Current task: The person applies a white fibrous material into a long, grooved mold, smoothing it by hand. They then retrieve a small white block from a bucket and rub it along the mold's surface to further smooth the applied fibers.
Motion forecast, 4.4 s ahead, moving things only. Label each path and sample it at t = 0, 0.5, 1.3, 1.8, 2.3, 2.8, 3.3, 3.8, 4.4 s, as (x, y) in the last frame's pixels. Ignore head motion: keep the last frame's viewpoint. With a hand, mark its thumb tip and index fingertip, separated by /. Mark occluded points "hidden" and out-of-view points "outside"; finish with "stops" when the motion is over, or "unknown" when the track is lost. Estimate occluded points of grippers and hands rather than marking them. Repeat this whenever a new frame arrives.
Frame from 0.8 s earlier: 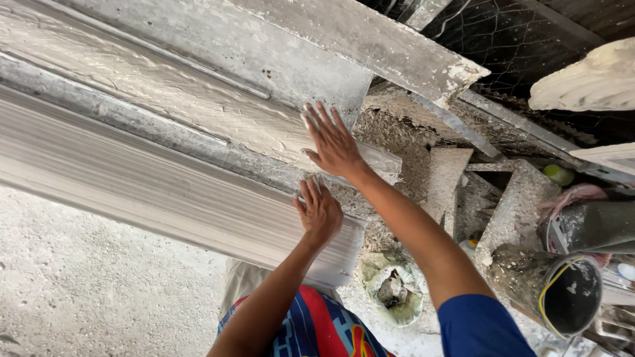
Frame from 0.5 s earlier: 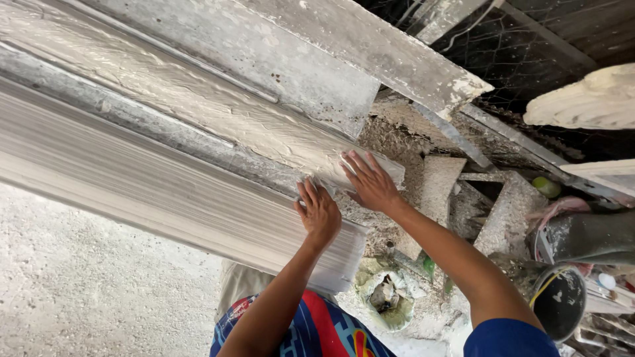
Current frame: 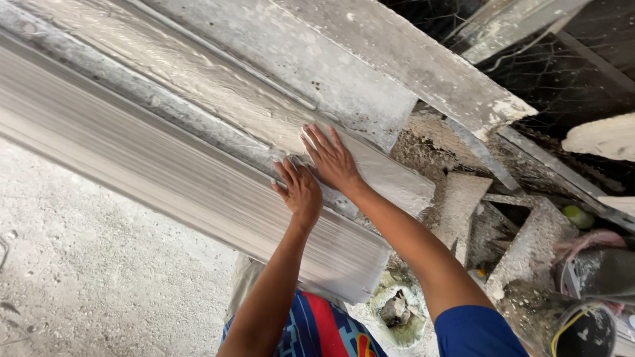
left hand: (307, 170)/(297, 155) (289, 167)/(278, 139) (221, 124)/(205, 99) (118, 63)/(108, 40) (118, 57)/(127, 56) (61, 26)/(42, 10) outside outside outside
right hand: (307, 158)/(297, 127) (297, 157)/(292, 122) (208, 110)/(199, 70) (100, 44)/outside (182, 81)/(175, 45) (70, 24)/outside outside outside outside

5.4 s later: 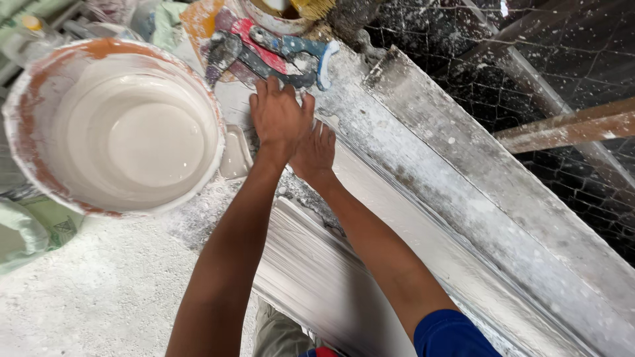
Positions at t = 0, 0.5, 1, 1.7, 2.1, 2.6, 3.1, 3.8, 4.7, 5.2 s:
left hand: (307, 98)/(290, 99) (339, 185)/(323, 180) (433, 345)/(429, 335) outside outside outside outside outside outside outside
right hand: (286, 142)/(308, 112) (341, 167)/(359, 143) (467, 262)/(480, 241) outside/(611, 353) outside outside outside outside outside outside

